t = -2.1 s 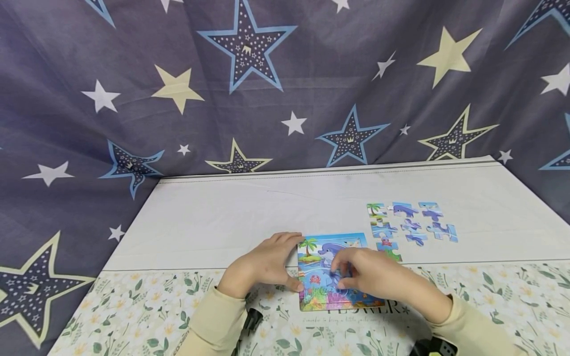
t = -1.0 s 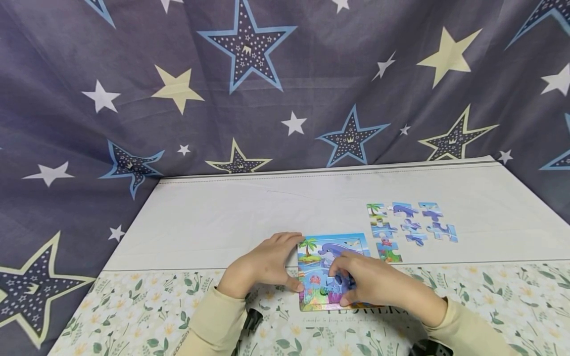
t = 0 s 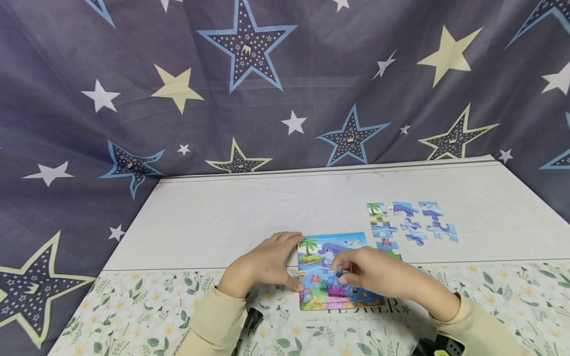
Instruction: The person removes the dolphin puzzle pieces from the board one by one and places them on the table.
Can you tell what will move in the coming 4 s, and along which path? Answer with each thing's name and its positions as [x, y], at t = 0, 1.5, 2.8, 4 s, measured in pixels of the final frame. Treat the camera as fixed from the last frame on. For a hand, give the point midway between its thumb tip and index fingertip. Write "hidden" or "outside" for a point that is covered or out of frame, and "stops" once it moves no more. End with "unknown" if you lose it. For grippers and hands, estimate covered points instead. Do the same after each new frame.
puzzle piece with pink coral: [337, 284] [374, 257] [404, 244] [418, 252]
right hand: [329, 278] [366, 249] [392, 237] [404, 246]

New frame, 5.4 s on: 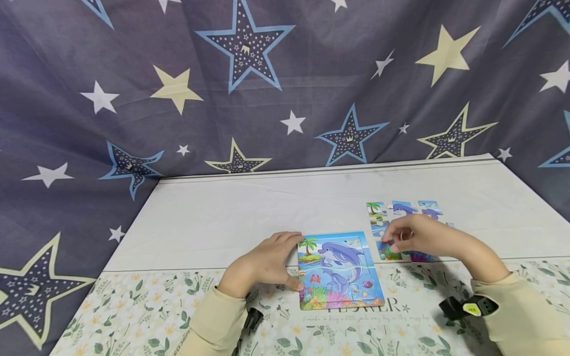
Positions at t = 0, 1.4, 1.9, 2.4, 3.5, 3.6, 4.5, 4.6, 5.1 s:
blue corner puzzle piece with fish: [365, 288] [365, 288] [365, 288] [363, 288] [362, 287] [362, 287] [366, 280] [368, 278] [383, 266]
right hand: [380, 246] [348, 278] [350, 285] [351, 282] [351, 284] [351, 284] [353, 270] [355, 267] [372, 255]

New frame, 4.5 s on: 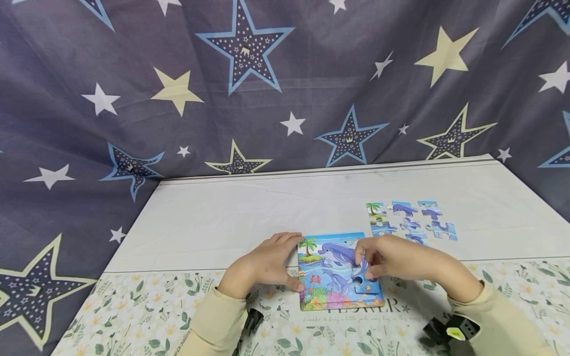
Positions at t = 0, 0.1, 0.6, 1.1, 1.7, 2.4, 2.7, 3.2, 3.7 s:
blue corner puzzle piece with fish: [366, 281] [368, 279] [382, 267] [398, 256] [414, 248] [434, 245] [445, 247] [453, 252] [454, 254]
right hand: [353, 271] [355, 268] [372, 256] [385, 245] [401, 235] [419, 230] [427, 233] [437, 239] [438, 243]

